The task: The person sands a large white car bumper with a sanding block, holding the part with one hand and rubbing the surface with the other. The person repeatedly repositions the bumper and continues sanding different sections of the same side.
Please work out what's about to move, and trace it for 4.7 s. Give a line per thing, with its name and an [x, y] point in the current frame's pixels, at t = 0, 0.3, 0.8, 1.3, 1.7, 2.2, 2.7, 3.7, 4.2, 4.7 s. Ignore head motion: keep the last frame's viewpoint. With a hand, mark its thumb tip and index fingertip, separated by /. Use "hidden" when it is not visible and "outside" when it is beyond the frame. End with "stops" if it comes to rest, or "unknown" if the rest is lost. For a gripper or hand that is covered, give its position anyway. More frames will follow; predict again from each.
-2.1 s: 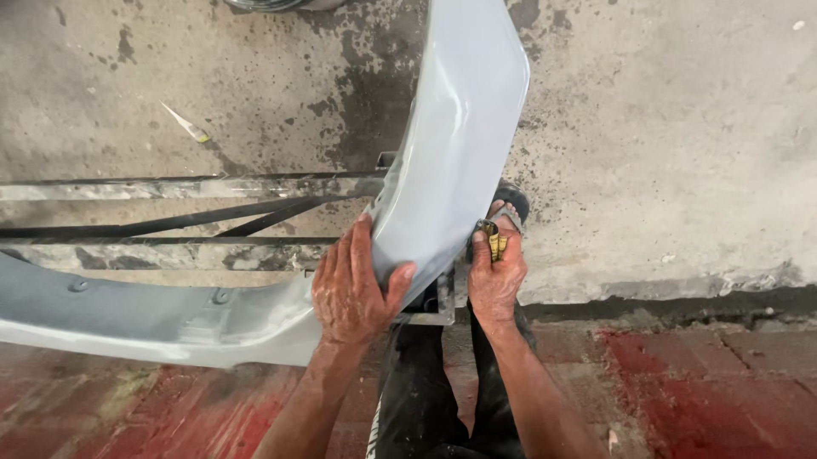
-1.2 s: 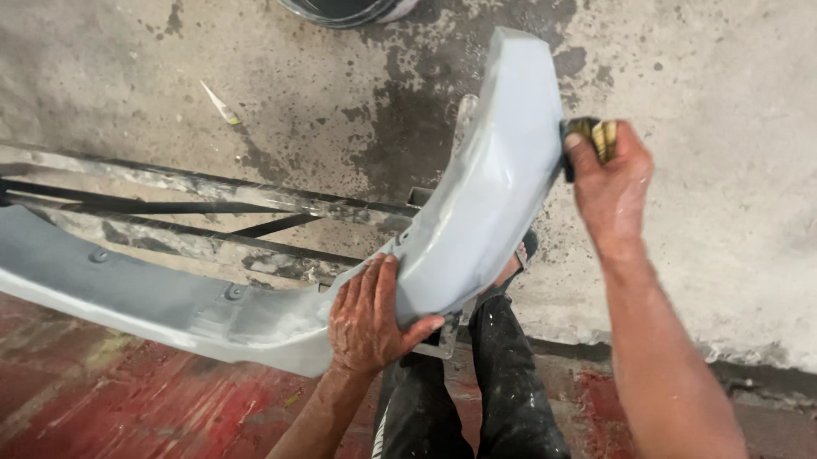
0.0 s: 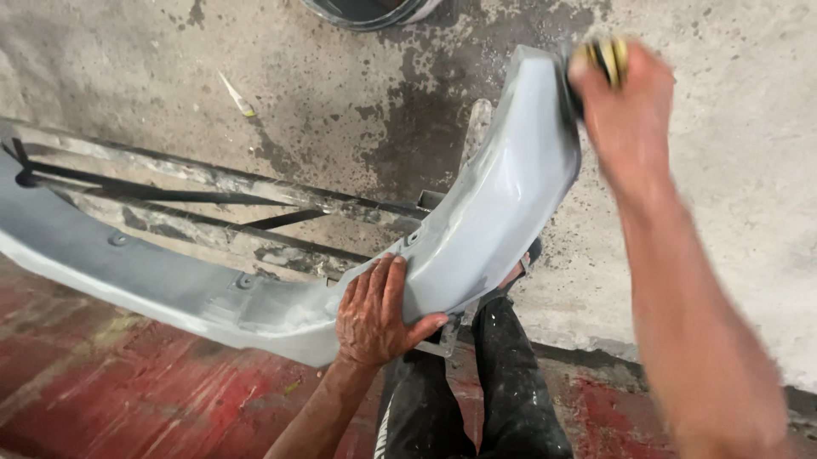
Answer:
large white-gray car bumper: [314, 321] [328, 324] [330, 325] [333, 329] [336, 322] [329, 315] [319, 316] [311, 292] [274, 293] [163, 309]
yellow sanding block with dark sandpaper: [596, 69] [555, 146] [553, 125] [598, 177] [585, 250] [472, 270] [492, 293] [367, 269] [373, 271] [370, 327]
left hand: [444, 320]/[397, 259] [449, 325]/[406, 269] [452, 321]/[406, 265] [437, 307]/[407, 263] [445, 297]/[425, 256] [451, 284]/[430, 253] [266, 295]/[261, 297] [202, 305]/[230, 289] [190, 321]/[217, 295] [31, 375]/[68, 353]
right hand: [572, 70]/[577, 75] [527, 140]/[536, 144] [528, 120]/[538, 134] [594, 171]/[591, 174] [605, 241]/[582, 240] [474, 277]/[476, 251] [501, 286]/[495, 278] [363, 264]/[362, 254] [376, 273]/[380, 262] [362, 324]/[357, 302]

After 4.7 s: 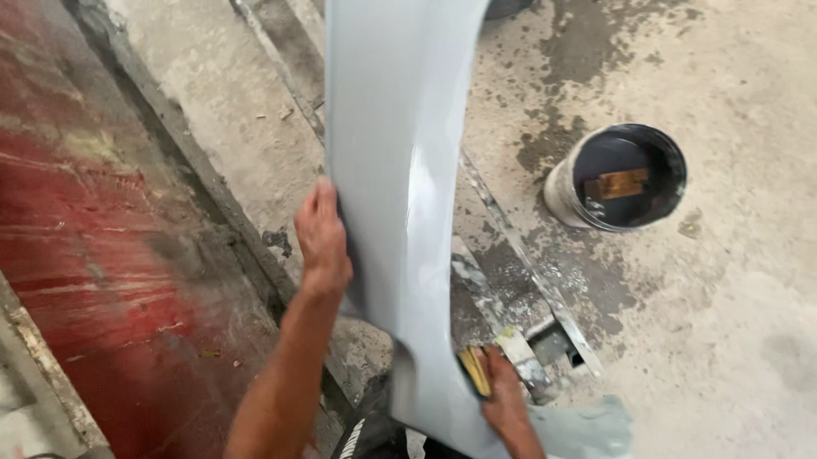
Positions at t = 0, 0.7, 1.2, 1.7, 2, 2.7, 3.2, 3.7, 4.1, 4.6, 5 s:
large white-gray car bumper: [398, 229] [696, 220] outside [596, 329] [544, 297] [506, 264] [519, 270] [521, 251] [501, 248] [478, 241] [479, 219]
yellow sanding block with dark sandpaper: [475, 371] [477, 373] outside [772, 416] [654, 381] [586, 333] [582, 321] [591, 304] [576, 307] [550, 288] [562, 300]
left hand: [322, 182]/[344, 193] outside/[767, 33] outside [762, 338]/[688, 304] [633, 264]/[595, 243] [538, 217]/[518, 198] [550, 213]/[554, 195] [526, 291]/[481, 266] [515, 289]/[458, 263] [487, 266]/[437, 250] [492, 269]/[444, 251]
right hand: [473, 364]/[476, 345] [457, 356]/[468, 331] outside [773, 390]/[772, 376] [678, 366]/[668, 356] [584, 333]/[583, 326] [584, 325]/[587, 320] [591, 319]/[592, 306] [569, 320]/[572, 301] [558, 286]/[555, 290] [570, 297]/[568, 293]

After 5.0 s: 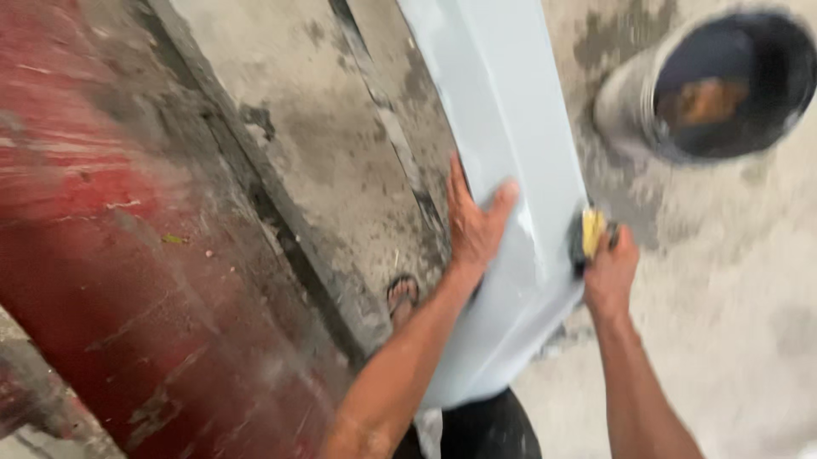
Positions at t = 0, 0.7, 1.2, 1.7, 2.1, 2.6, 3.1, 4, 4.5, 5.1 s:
large white-gray car bumper: [511, 115] [538, 114] [547, 138] [563, 145] [552, 131] [544, 87] [503, 98] [489, 72] [482, 77] [506, 81]
yellow sanding block with dark sandpaper: [587, 237] [608, 237] [648, 275] [642, 284] [603, 263] [721, 192] [672, 130] [613, 147] [569, 160] [580, 243]
left hand: [519, 186]/[456, 153] [565, 188]/[491, 154] [553, 192]/[493, 167] [686, 321]/[623, 261] [605, 275]/[583, 246] [642, 144]/[604, 114] [521, 137]/[492, 88] [525, 133]/[467, 101] [540, 162]/[531, 111] [496, 35]/[407, 26]
right hand: [599, 235]/[597, 230] [605, 241]/[613, 231] [669, 260]/[661, 254] [663, 286]/[660, 267] [610, 310]/[621, 255] [721, 183]/[690, 167] [665, 139]/[664, 130] [647, 131]/[644, 132] [586, 168]/[573, 156] [560, 244]/[571, 199]

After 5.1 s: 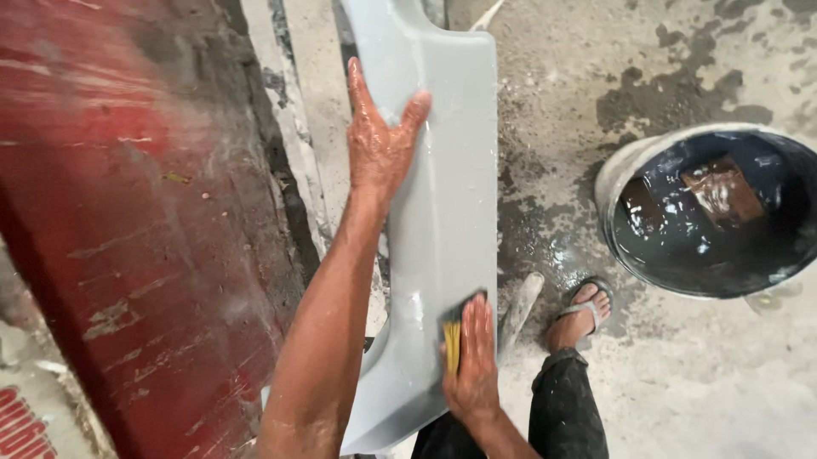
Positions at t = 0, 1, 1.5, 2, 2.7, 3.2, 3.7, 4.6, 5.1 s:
large white-gray car bumper: [440, 147] [429, 140] [428, 135] [429, 134] [436, 135] [428, 131] [427, 140] [422, 143] [413, 164]
yellow sanding block with dark sandpaper: [460, 334] [436, 186] [442, 167] [427, 145] [407, 85] [418, 185] [419, 130] [451, 179] [436, 336]
left hand: [428, 101]/[351, 64] [394, 103]/[352, 74] [395, 101]/[354, 72] [389, 98]/[354, 66] [389, 110]/[359, 82] [387, 100]/[359, 69] [386, 107]/[350, 80] [405, 114]/[352, 84] [379, 117]/[325, 92]
right hand: [443, 326]/[471, 286] [431, 233]/[451, 192] [440, 221]/[453, 182] [422, 165]/[433, 122] [406, 128]/[429, 81] [409, 188]/[426, 139] [409, 159]/[436, 112] [443, 200]/[468, 166] [427, 343]/[450, 306]

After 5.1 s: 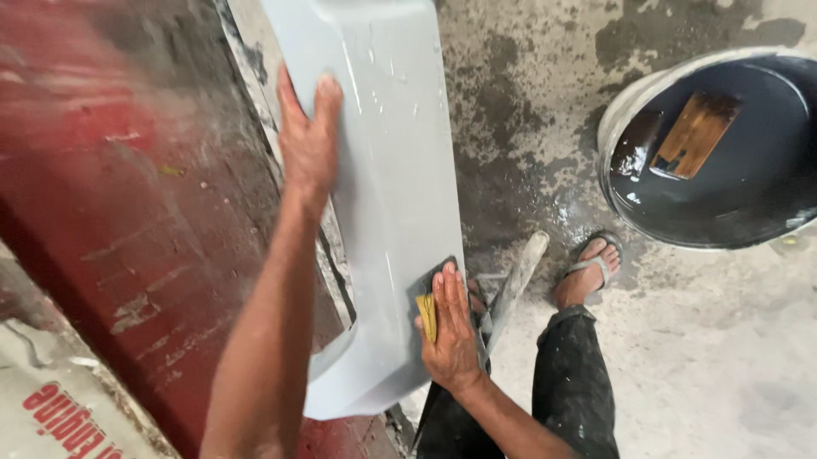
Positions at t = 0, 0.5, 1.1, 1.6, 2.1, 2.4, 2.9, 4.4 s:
yellow sanding block with dark sandpaper: [433, 306] [416, 186] [424, 241] [410, 195] [380, 69] [363, 113] [332, 80] [397, 67]
left hand: [334, 79]/[279, 57] [358, 91]/[298, 67] [351, 93]/[299, 72] [356, 91]/[299, 72] [339, 93]/[297, 84] [321, 88]/[299, 70] [328, 93]/[304, 72] [353, 103]/[298, 83]
right hand: [424, 314]/[445, 274] [416, 218]/[436, 173] [407, 221]/[429, 171] [397, 177]/[418, 122] [373, 109]/[399, 52] [365, 125]/[372, 67] [341, 119]/[349, 60] [394, 104]/[413, 56]

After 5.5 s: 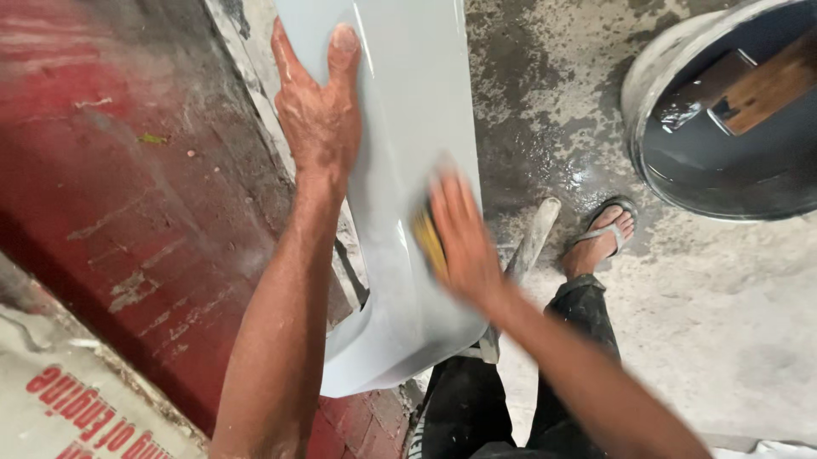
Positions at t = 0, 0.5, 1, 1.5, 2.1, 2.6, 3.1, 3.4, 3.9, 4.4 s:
large white-gray car bumper: [396, 83] [398, 85] [395, 84] [395, 82] [402, 81] [418, 90] [431, 96] [433, 93] [437, 84] [429, 54]
yellow sanding block with dark sandpaper: [431, 236] [406, 214] [418, 152] [439, 107] [456, 104] [515, 265] [512, 219] [516, 102] [516, 128] [528, 218]
left hand: [346, 44]/[282, 15] [335, 46]/[276, 22] [343, 43]/[279, 23] [367, 43]/[289, 17] [363, 37]/[292, 10] unknown
right hand: [415, 222]/[432, 170] [412, 229]/[416, 180] [416, 191]/[436, 142] [437, 161]/[459, 119] [440, 128]/[455, 88] [498, 264]/[517, 259] [505, 218]/[517, 204] [506, 115]/[519, 121] [499, 134]/[512, 114] [506, 198]/[524, 194]

